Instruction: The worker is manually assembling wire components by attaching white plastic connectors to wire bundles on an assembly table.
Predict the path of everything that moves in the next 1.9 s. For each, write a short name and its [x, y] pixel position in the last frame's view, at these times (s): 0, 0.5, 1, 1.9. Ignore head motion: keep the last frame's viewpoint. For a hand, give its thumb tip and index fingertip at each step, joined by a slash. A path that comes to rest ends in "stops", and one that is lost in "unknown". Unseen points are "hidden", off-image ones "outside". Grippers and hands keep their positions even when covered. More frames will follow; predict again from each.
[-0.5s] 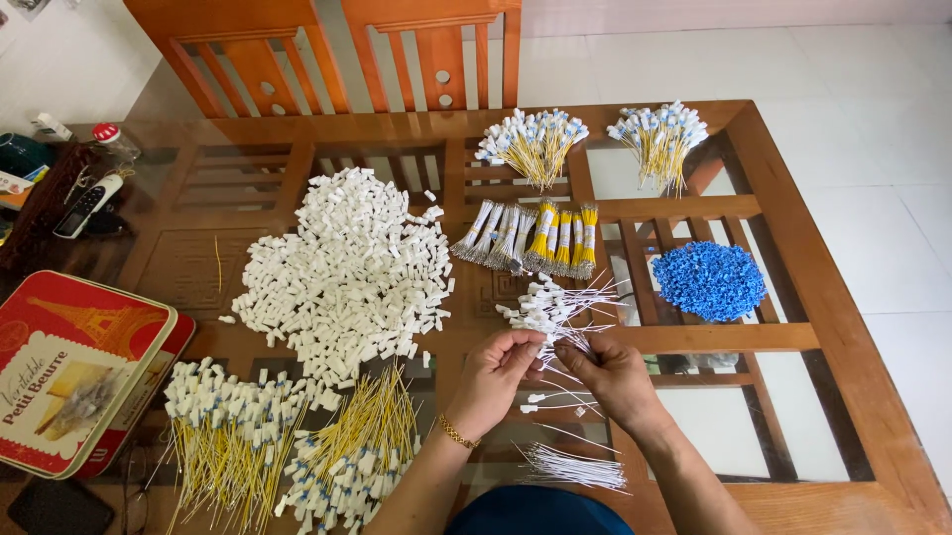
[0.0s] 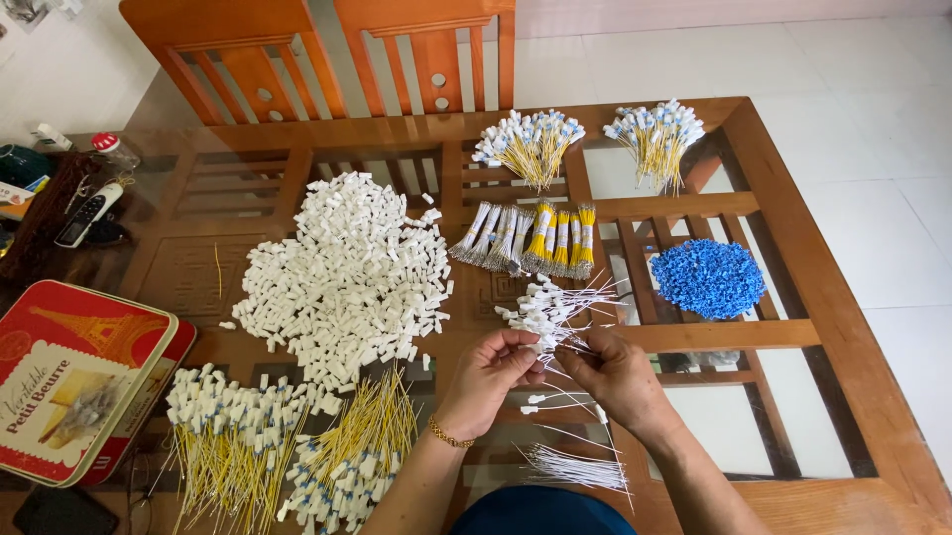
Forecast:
thin white wires: [586, 372] [584, 368] [583, 356] [605, 384]
left hand: [533, 350]/[537, 337] [537, 352]/[541, 339] [545, 339]/[548, 333] [446, 345]/[428, 333]
right hand: [563, 365]/[570, 359] [556, 360]/[559, 354] [562, 342]/[570, 353] [599, 404]/[611, 393]

